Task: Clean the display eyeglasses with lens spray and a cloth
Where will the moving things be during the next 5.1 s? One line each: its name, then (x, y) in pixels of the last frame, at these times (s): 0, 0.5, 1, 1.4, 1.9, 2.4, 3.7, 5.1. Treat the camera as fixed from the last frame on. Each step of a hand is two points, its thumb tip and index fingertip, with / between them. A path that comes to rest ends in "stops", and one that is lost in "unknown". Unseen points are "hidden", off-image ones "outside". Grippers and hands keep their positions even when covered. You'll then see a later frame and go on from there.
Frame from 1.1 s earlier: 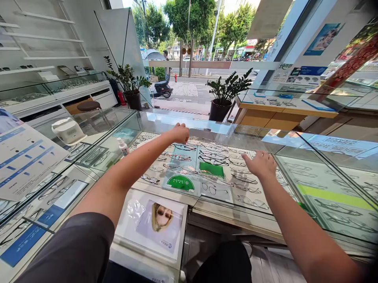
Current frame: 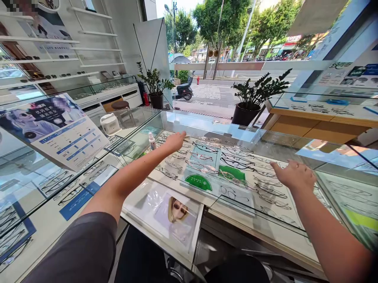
small white spray bottle: (152, 141) (152, 141) (147, 138) (134, 132) stops
dark thin-rimmed eyeglasses: hidden hidden hidden hidden hidden hidden (166, 172) (159, 147)
left hand: (182, 141)/(185, 136) (148, 142)/(143, 146) (153, 142)/(148, 143) (141, 137)/(136, 138) (140, 137)/(136, 137) (140, 139)/(136, 139) stops
right hand: (274, 159)/(290, 161) (274, 159)/(290, 161) (273, 159)/(290, 160) (274, 159)/(290, 161) (274, 158)/(291, 161) (274, 162)/(290, 164) (167, 174)/(171, 169) (164, 150)/(166, 149)

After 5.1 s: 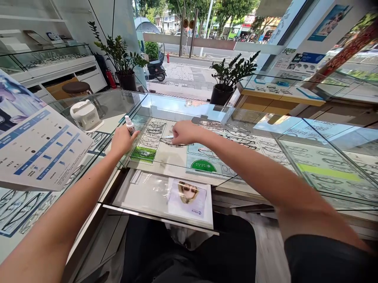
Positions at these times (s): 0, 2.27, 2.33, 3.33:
black-frame eyeglasses: hidden hidden (169, 150) (174, 120)
left hand: (138, 132)/(133, 133) (139, 126)/(134, 126) stops

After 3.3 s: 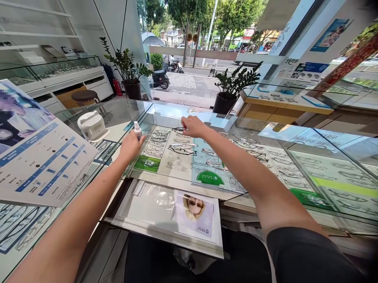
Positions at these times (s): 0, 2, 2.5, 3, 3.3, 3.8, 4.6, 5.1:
pale pink-frame eyeglasses: hidden hidden hidden (175, 158) (169, 190) (180, 130) (182, 123) (184, 126)

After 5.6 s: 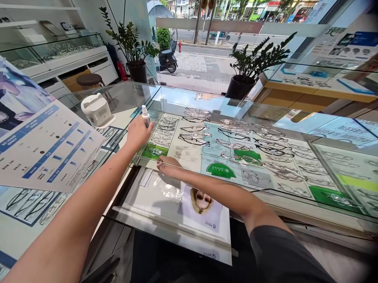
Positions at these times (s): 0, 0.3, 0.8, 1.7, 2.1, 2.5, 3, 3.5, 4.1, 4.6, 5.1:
small white spray bottle: (145, 116) (145, 117) (145, 117) (145, 116) (139, 115) (135, 114) (134, 113) (131, 114) stops
dark metal-frame eyeglasses: (156, 151) (156, 151) (154, 151) (156, 145) (161, 203) (157, 125) (155, 124) (159, 127) stops
left hand: (152, 123)/(146, 121) (152, 122)/(146, 121) (152, 123)/(147, 122) (152, 122)/(147, 122) (146, 121)/(139, 120) (140, 119)/(133, 118) (139, 118)/(132, 119) (141, 121)/(134, 121) stops
right hand: (160, 166)/(158, 164) (154, 154)/(158, 148) (153, 148)/(157, 147) (156, 146)/(159, 148) (167, 203)/(172, 204) (162, 125)/(166, 128) (157, 129)/(159, 130) (143, 156)/(147, 160) (166, 147)/(167, 147) unknown

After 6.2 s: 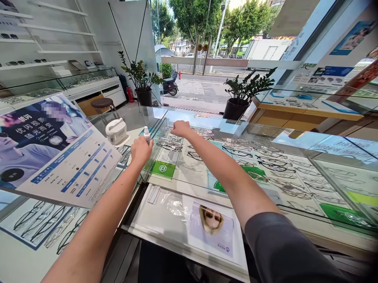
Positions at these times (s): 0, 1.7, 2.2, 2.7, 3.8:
thin wire-frame eyeglasses: (173, 130) (172, 139) stops

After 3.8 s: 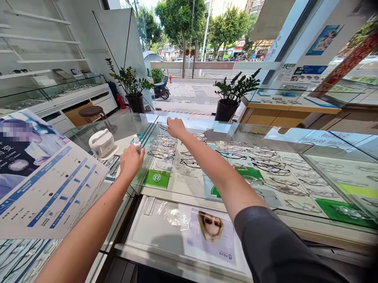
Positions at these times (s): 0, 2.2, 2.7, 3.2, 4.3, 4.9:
slim metal-frame eyeglasses: hidden hidden hidden (167, 165) (169, 124) (169, 127)

